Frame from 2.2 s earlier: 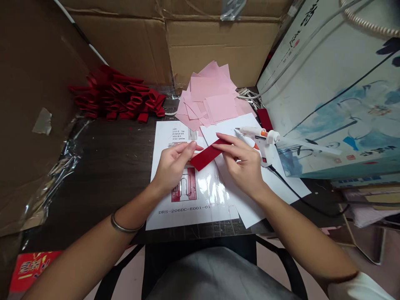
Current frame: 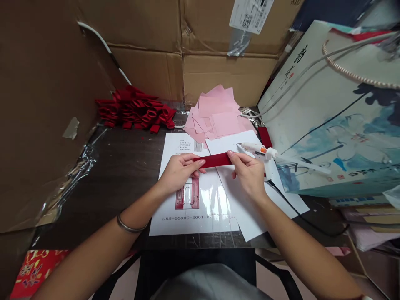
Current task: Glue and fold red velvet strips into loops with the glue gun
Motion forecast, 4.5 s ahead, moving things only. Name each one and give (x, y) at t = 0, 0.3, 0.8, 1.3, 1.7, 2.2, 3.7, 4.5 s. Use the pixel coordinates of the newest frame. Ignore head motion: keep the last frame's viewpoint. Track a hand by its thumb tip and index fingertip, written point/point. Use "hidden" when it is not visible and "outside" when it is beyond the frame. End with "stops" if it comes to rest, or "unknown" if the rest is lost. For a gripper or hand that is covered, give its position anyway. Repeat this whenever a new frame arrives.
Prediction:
red velvet strip: (213, 160) (178, 112) (163, 112) hidden hidden hidden hidden hidden
pink paper sheet: (225, 124) (225, 124) (225, 124) (225, 124) (225, 124) (225, 124) (225, 124) (229, 117)
left hand: (206, 162)/(206, 161) (172, 119)/(170, 126) (164, 95)/(157, 94) (221, 158)/(223, 158) (235, 166)/(235, 169) (216, 141)/(214, 142) (229, 125)/(226, 115) (225, 105)/(224, 115)
right hand: (230, 153)/(226, 156) (227, 152)/(222, 154) (223, 158)/(218, 160) (205, 186)/(211, 194) (209, 196)/(227, 202) (211, 188)/(221, 198) (213, 182)/(227, 193) (212, 181)/(223, 192)

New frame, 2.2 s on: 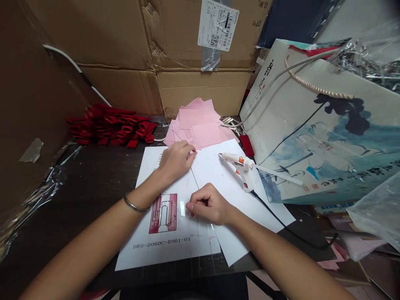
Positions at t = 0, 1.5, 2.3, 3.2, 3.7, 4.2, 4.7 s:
pink paper sheet: (206, 135) (206, 135) (209, 129) (192, 174) (185, 178) stops
pile of red velvet loops: (112, 127) (112, 127) (112, 127) (112, 127) (112, 127) (98, 125) (101, 128)
left hand: (195, 154)/(196, 155) (211, 136)/(208, 126) (203, 117)/(204, 126) (185, 167)/(188, 159) (162, 134)/(163, 129) (133, 131)/(134, 124) (158, 134)/(157, 122)
right hand: (186, 209)/(198, 219) (188, 202)/(205, 212) (187, 201)/(200, 212) (199, 169)/(199, 169) (195, 174)/(194, 176) (195, 176)/(193, 179) (195, 176)/(191, 178)

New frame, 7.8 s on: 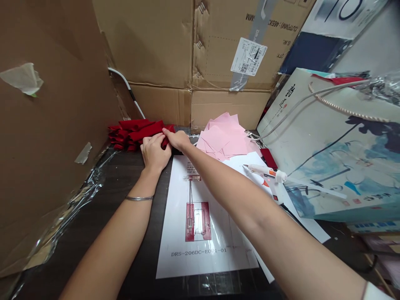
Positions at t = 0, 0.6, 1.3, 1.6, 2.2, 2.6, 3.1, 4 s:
bunch of red velvet strips: (161, 133) (163, 134) (163, 133) (163, 134) (163, 134) (171, 133) (171, 136) (172, 129)
left hand: (170, 143)/(168, 137) (154, 139)/(157, 130) (169, 139)/(165, 130) (165, 141)/(167, 135) (164, 144)/(169, 134) (155, 140)/(158, 132) (165, 139)/(161, 134) unknown

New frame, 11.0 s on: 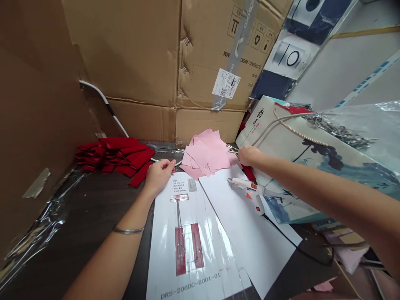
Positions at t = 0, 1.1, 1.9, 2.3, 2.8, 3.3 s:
red velvet strip: hidden (243, 165) (201, 156) (202, 161) (211, 148) (203, 156)
left hand: (176, 161)/(173, 172) (176, 161)/(174, 171) (205, 165)/(199, 160) (196, 163)/(192, 160) (191, 162)/(190, 158) (192, 159)/(190, 161)

